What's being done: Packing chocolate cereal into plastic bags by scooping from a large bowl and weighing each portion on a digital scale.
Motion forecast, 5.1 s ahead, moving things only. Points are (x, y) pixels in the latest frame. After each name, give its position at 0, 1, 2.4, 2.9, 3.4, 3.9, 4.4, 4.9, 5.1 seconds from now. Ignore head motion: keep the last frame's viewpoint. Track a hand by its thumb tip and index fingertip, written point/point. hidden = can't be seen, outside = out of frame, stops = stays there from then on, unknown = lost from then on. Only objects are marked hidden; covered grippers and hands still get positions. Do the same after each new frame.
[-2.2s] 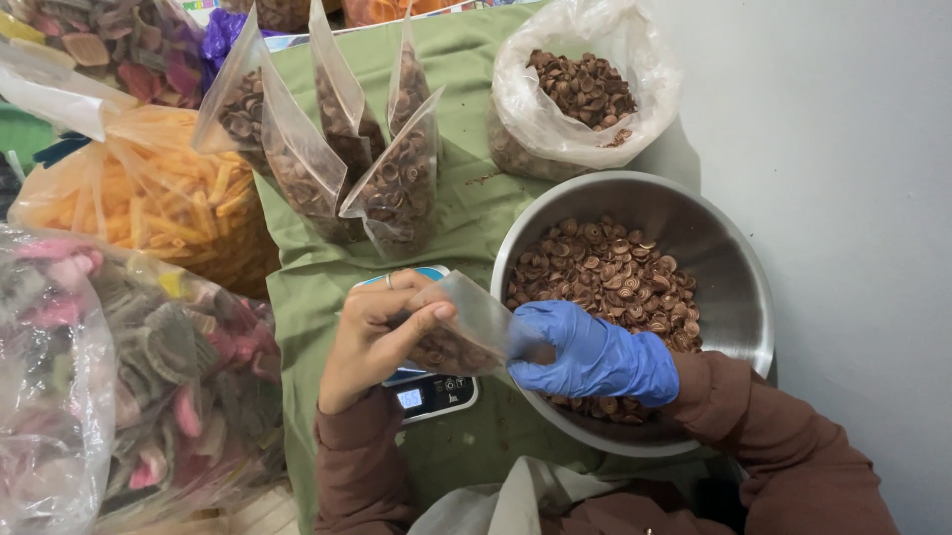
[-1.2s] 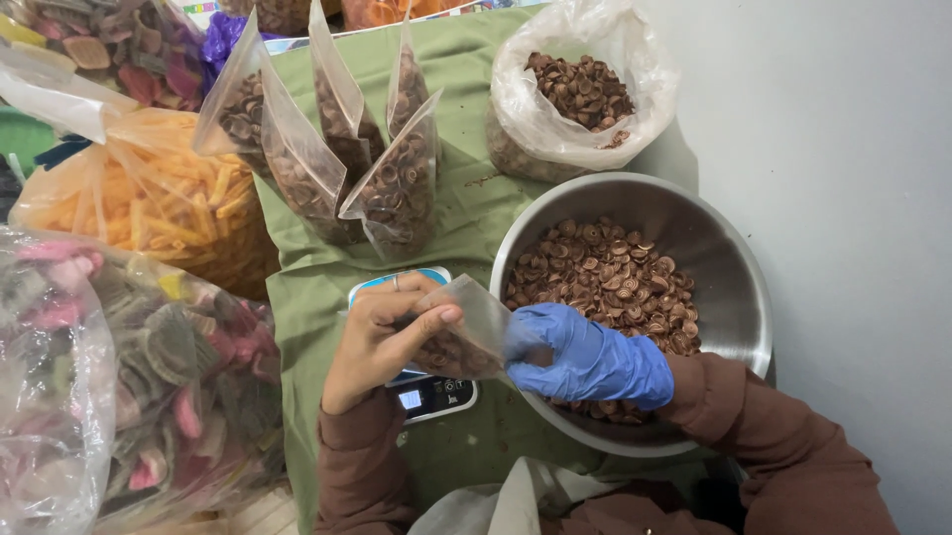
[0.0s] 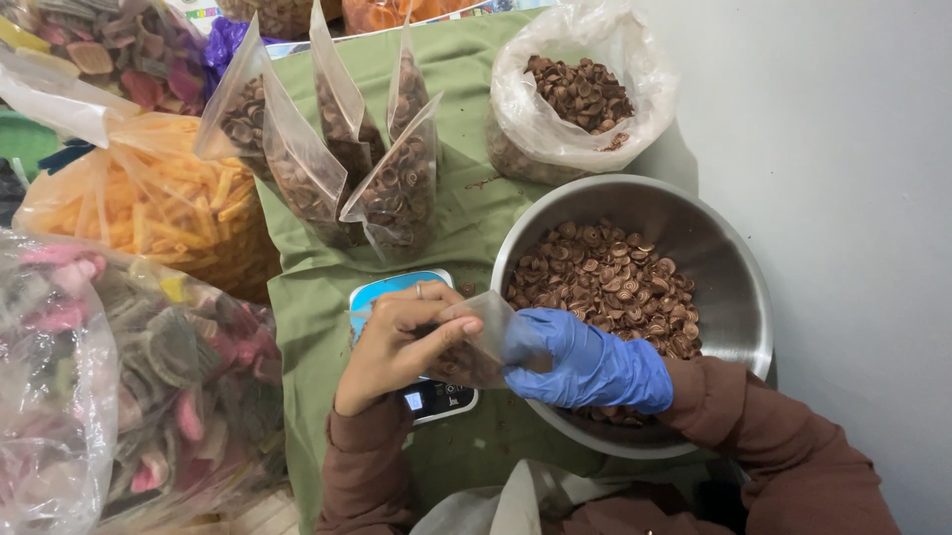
clear pouch filled with chocolate cereal: (470, 348) (470, 348) (473, 346) (468, 348) (461, 354) (461, 354) (467, 369) (388, 296) (420, 227)
left hand: (476, 324)/(465, 347) (486, 357)/(472, 354) (485, 344)/(473, 342) (473, 337)/(460, 336) (457, 329)/(451, 324) (453, 329)/(449, 323) (468, 388)/(450, 367) (379, 287)/(382, 287) (430, 209)/(438, 207)
right hand: (501, 378)/(496, 356) (503, 394)/(488, 352) (498, 363)/(491, 351) (498, 367)/(490, 352) (499, 369)/(493, 351) (502, 371)/(496, 338) (508, 409)/(495, 373) (545, 291)/(538, 254) (554, 291)/(543, 275)

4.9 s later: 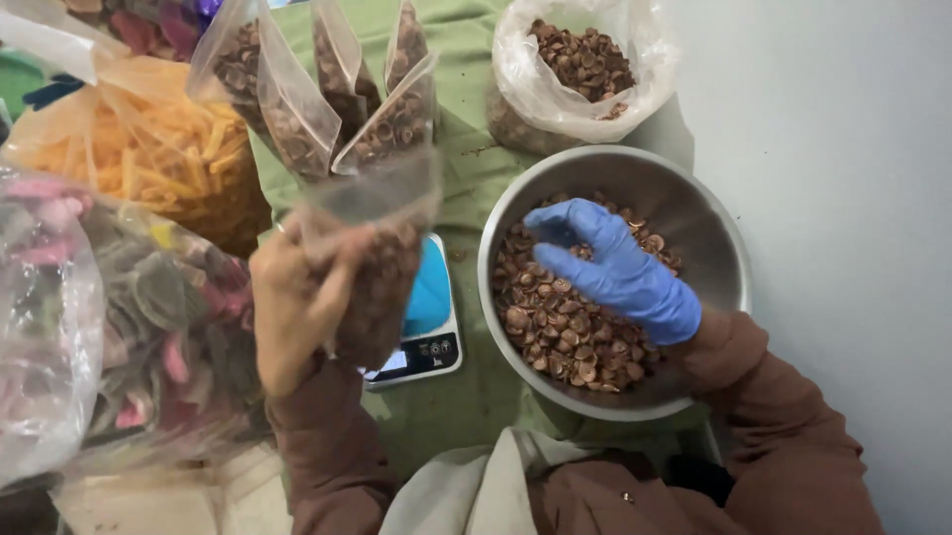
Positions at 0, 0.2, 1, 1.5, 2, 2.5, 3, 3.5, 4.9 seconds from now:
clear pouch filled with chocolate cereal: (378, 260) (414, 194) (462, 56) (457, 85) stops
empty clear zip pouch: hidden hidden hidden hidden hidden hidden hidden (146, 521) (424, 283)
left hand: (366, 239)/(369, 239) (421, 163)/(429, 163) (477, 59)/(456, 31) (473, 126)/(455, 94) (399, 285)/(389, 284) (34, 515)/(50, 511) (164, 492)/(154, 519) (189, 497)/(193, 492) (527, 316)/(477, 329)
right hand: (531, 255)/(527, 218) (541, 257)/(531, 241) (541, 274)/(529, 262) (535, 284)/(522, 274) (523, 305)/(513, 294) (540, 296)/(530, 289) (487, 304)/(480, 298) (502, 301)/(497, 295) (498, 275)/(483, 258)

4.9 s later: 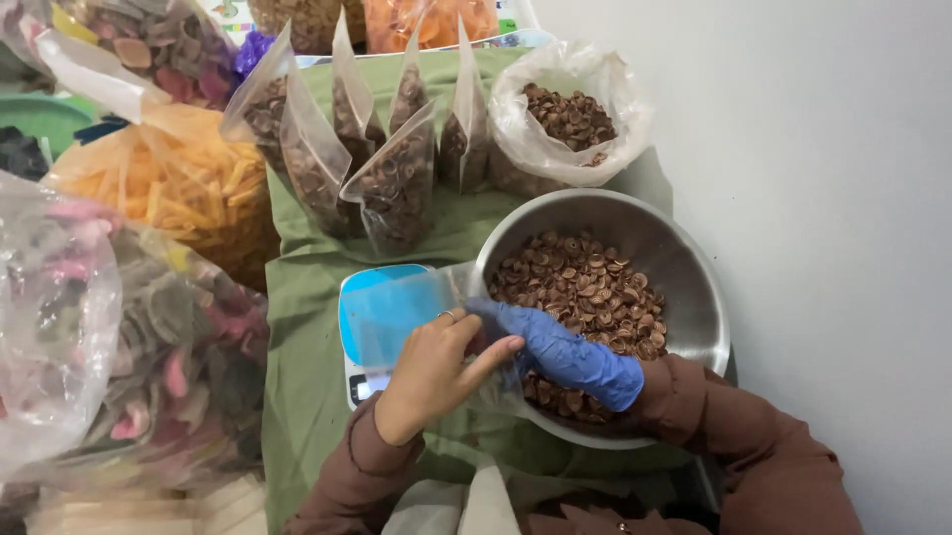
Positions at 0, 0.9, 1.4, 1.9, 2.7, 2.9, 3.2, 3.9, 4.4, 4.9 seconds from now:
empty clear zip pouch: (424, 320) (422, 338) (425, 339) (420, 336) (407, 332) (410, 332) (383, 347) (371, 339) (376, 333) (401, 341)
left hand: (516, 346)/(471, 359) (499, 371)/(471, 369) (499, 361)/(465, 372) (500, 352)/(467, 379) (478, 364)/(444, 382) (468, 362)/(436, 381) (468, 357)/(441, 380) (469, 349)/(453, 376) (479, 350)/(465, 375) (499, 373)/(492, 390)
right hand: (495, 319)/(481, 302) (474, 337)/(447, 321) (477, 321)/(450, 331) (484, 362)/(463, 340) (482, 355)/(481, 327) (494, 343)/(501, 345) (490, 342)/(478, 324) (507, 349)/(467, 325) (520, 350)/(485, 337) (513, 388)/(494, 367)

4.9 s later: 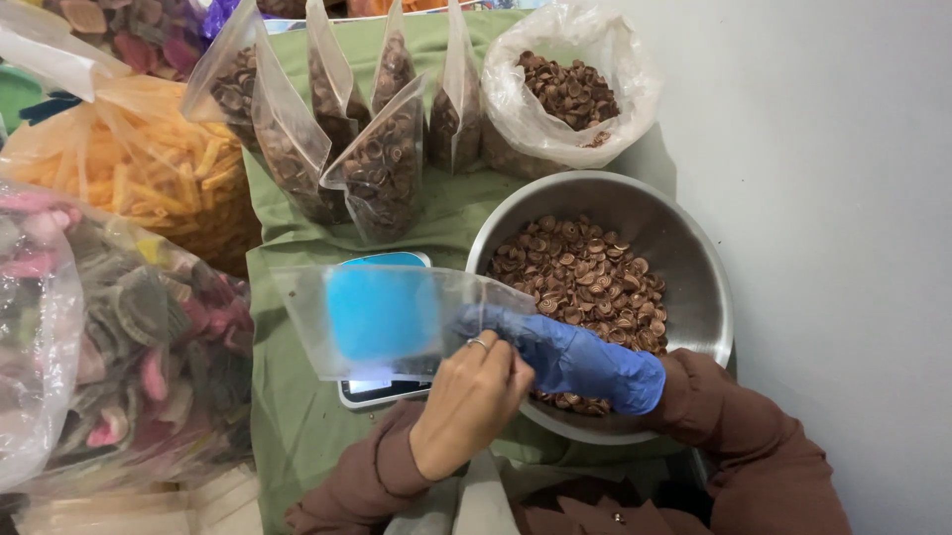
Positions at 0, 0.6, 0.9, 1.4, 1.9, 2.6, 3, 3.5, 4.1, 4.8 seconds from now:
empty clear zip pouch: (402, 321) (406, 340) (433, 314) (449, 356) (414, 340) (421, 345) (454, 312) (429, 294) (409, 281) (417, 282)
left hand: (510, 357)/(503, 376) (524, 350)/(510, 373) (432, 299)/(422, 255) (493, 340)/(506, 335) (496, 327)/(499, 324) (471, 313)/(481, 307) (488, 397)/(507, 266) (432, 341)/(451, 226) (406, 335)/(417, 234) (414, 331)/(429, 237)
right hand: (518, 363)/(498, 343) (464, 314)/(436, 309) (460, 320)/(442, 289) (523, 361)/(510, 357) (515, 341)/(499, 337) (570, 326)/(551, 324) (528, 282)/(500, 280) (537, 242)/(501, 242) (538, 363)/(495, 296) (529, 353)/(483, 290)

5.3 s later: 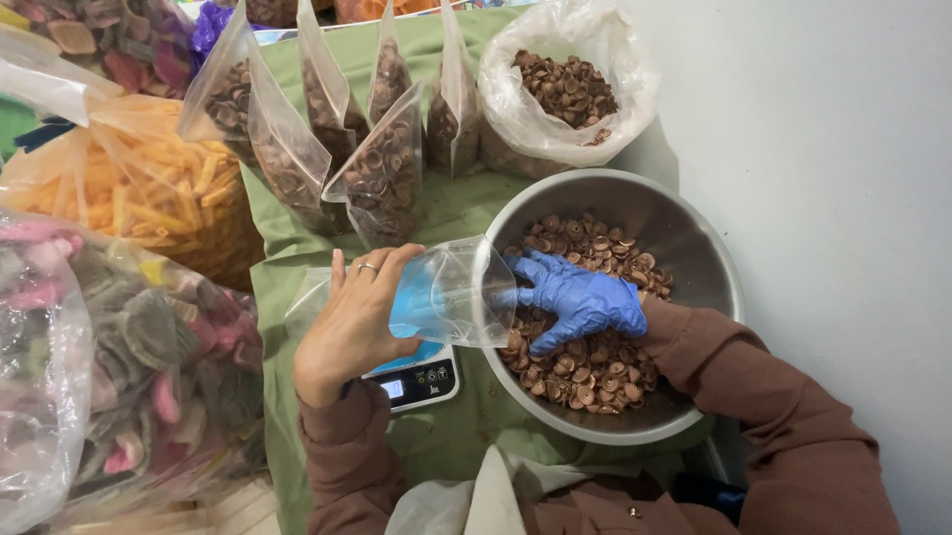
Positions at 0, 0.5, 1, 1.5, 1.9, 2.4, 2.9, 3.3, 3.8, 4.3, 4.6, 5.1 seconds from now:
right hand: (527, 359)/(481, 299) (527, 350)/(483, 296) (525, 356)/(490, 295) (507, 343)/(504, 280) (515, 338)/(511, 275) (518, 331)/(513, 274) (531, 320)/(514, 285) (530, 312)/(516, 288) stops

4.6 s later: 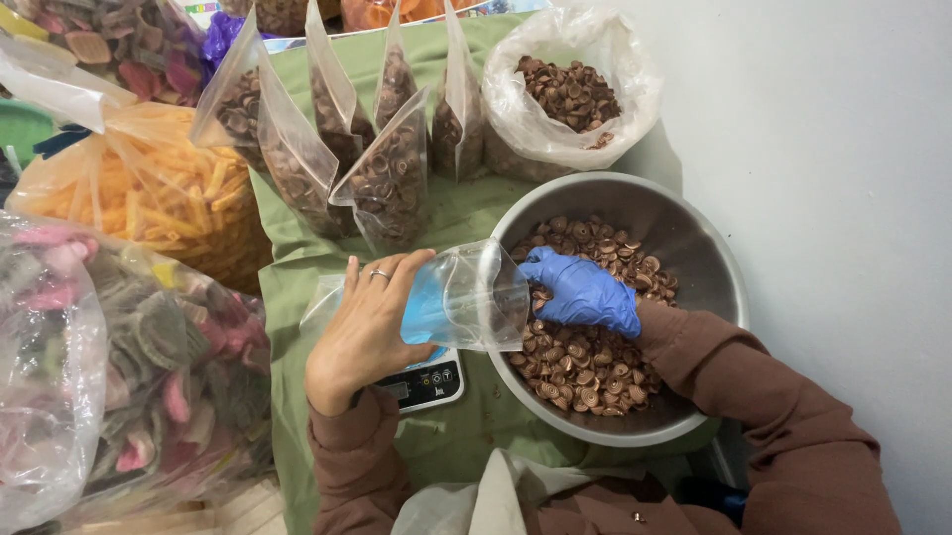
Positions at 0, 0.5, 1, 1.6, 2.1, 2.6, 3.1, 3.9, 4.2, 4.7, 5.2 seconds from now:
empty clear zip pouch: (422, 299) (422, 299) (423, 300) (423, 300) (427, 295) (435, 287) (446, 292) stops
handful of chocolate cereal: (541, 297) (540, 296) (540, 297) (541, 295) (549, 261) (585, 233) (568, 242) (541, 268) (542, 272) hidden hidden
left hand: (427, 352)/(430, 254) (426, 353)/(430, 254) (428, 353)/(431, 255) (428, 353)/(431, 256) (431, 349)/(434, 250) (443, 340)/(441, 245) (452, 339)/(453, 247) (457, 347)/(452, 242) (459, 353)/(452, 240) (466, 358)/(458, 232) (460, 351)/(458, 236)
right hand: (535, 313)/(515, 286) (535, 311)/(518, 286) (535, 312)/(518, 287) (534, 313)/(520, 288) (527, 287)/(518, 254) (587, 187)/(572, 192) (587, 185)/(571, 195) (575, 208)/(555, 246) (585, 214)/(556, 243) (576, 222)/(548, 242) (562, 206)/(539, 228)

